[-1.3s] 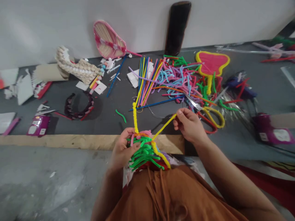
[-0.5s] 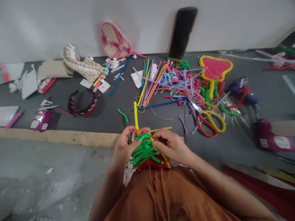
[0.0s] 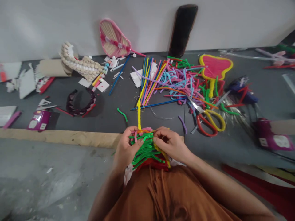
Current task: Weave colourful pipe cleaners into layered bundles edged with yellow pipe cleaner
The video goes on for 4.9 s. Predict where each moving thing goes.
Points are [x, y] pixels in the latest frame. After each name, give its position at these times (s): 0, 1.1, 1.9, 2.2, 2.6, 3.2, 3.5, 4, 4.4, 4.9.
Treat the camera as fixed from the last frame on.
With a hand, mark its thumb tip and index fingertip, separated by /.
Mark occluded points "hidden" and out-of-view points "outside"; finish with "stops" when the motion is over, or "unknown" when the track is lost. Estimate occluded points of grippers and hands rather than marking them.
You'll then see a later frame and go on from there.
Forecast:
yellow edging pipe cleaner: [156, 141] [155, 122] [159, 137] [170, 151] [158, 142] [155, 142] [152, 130] [159, 147] [160, 146] [158, 131]
right hand: [155, 138]/[156, 143] [154, 136]/[149, 128] [170, 142]/[164, 141] [172, 149]/[166, 152] [163, 151]/[169, 159] [157, 147]/[162, 156] [151, 143]/[161, 148] [152, 131]/[151, 135] [152, 133]/[151, 137] [162, 120]/[164, 126]

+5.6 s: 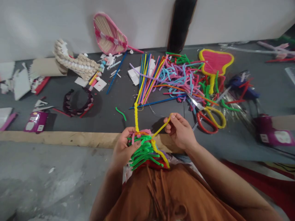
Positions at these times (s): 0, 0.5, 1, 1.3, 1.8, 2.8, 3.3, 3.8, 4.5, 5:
yellow edging pipe cleaner: [162, 128] [159, 124] [156, 125] [156, 126] [156, 125] [151, 134] [156, 135] [160, 137] [157, 133] [160, 127]
left hand: [142, 141]/[138, 133] [143, 142]/[139, 133] [140, 139]/[136, 130] [140, 139]/[136, 130] [141, 139]/[136, 129] [141, 141]/[134, 132] [139, 140]/[133, 131] [139, 140]/[134, 131] [136, 128]/[140, 110] [148, 133]/[150, 126]
right hand: [169, 114]/[170, 118] [169, 107]/[170, 112] [152, 146]/[153, 138] [152, 146]/[151, 140] [153, 143]/[151, 142] [157, 133]/[150, 130] [167, 136]/[160, 137] [168, 148]/[158, 147] [166, 128]/[165, 131] [164, 130]/[163, 126]

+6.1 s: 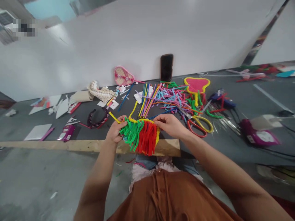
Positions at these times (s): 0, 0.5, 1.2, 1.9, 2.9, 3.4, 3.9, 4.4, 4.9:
woven multicolour pipe cleaner fan: [141, 134] [144, 140] [145, 130] [139, 119] [140, 120] [141, 120] [139, 119] [144, 117] [146, 117]
yellow edging pipe cleaner: [134, 109] [145, 110] [142, 107] [128, 102] [127, 103] [131, 104] [127, 103] [161, 134] [160, 137]
left hand: [129, 123]/[126, 118] [134, 126]/[130, 118] [135, 119]/[132, 116] [128, 115]/[124, 116] [126, 117]/[120, 114] [128, 118]/[122, 114] [124, 116]/[117, 113] [144, 141]/[147, 142] [144, 140]/[150, 141]
right hand: [154, 123]/[154, 125] [152, 128]/[150, 125] [161, 114]/[157, 116] [150, 112]/[153, 116] [148, 117]/[147, 110] [151, 117]/[149, 107] [155, 111]/[154, 105] [167, 101]/[149, 106] [157, 109]/[153, 107]

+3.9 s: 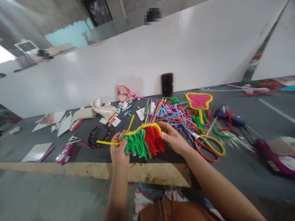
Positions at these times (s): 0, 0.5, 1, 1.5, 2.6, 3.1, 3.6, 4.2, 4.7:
woven multicolour pipe cleaner fan: [143, 141] [149, 140] [151, 139] [150, 140] [165, 179] [164, 175] stops
yellow edging pipe cleaner: [131, 123] [169, 160] [167, 161] [159, 143] [172, 147] [173, 147] [174, 147] [168, 146] [168, 147]
left hand: [127, 137]/[120, 135] [149, 169]/[153, 171] [149, 165]/[156, 167] [144, 159]/[147, 152] [160, 158]/[160, 151] [160, 158]/[161, 150] [155, 162]/[161, 151] [159, 158]/[161, 151] [160, 159]/[159, 152]
right hand: [160, 133]/[158, 125] [172, 121]/[154, 127] [162, 130]/[158, 128] [166, 125]/[161, 126] [163, 164]/[162, 158] [164, 162]/[162, 154] [163, 162]/[163, 156] [170, 161]/[166, 159] [174, 147]/[167, 140]

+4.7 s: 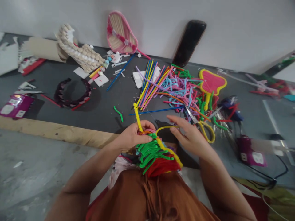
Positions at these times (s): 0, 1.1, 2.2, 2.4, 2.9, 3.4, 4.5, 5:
woven multicolour pipe cleaner fan: [155, 156] [155, 156] [155, 157] [157, 159] [159, 160] [160, 161] [158, 160] [154, 159]
yellow edging pipe cleaner: [165, 127] [169, 136] [161, 139] [162, 143] [166, 143] [162, 130] [165, 128] [158, 127]
left hand: [154, 140]/[153, 131] [155, 139]/[154, 131] [154, 138]/[152, 129] [155, 142]/[154, 132] [159, 145]/[156, 135] [159, 146]/[156, 136] [157, 143]/[153, 134] [155, 142]/[152, 132]
right hand: [172, 129]/[166, 120] [175, 131]/[175, 131] [165, 132]/[159, 130] [159, 131]/[157, 136] [160, 129]/[159, 135] [164, 116]/[161, 124] [172, 131]/[168, 123] [159, 145]/[157, 143]

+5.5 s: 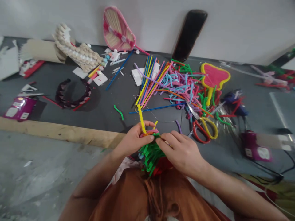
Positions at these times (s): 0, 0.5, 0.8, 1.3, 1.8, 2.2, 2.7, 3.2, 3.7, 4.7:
yellow edging pipe cleaner: [156, 124] [158, 139] [157, 140] [158, 143] [166, 135] [161, 130] [157, 132] [161, 124] [161, 122] [159, 122]
right hand: [162, 143]/[159, 143] [163, 138]/[158, 140] [165, 140]/[160, 142] [164, 142]/[160, 143] [173, 130]/[171, 122] [171, 134]/[169, 133] [157, 138]/[152, 135] [165, 134]/[162, 135] [164, 133]/[162, 135] [161, 131]/[162, 135]

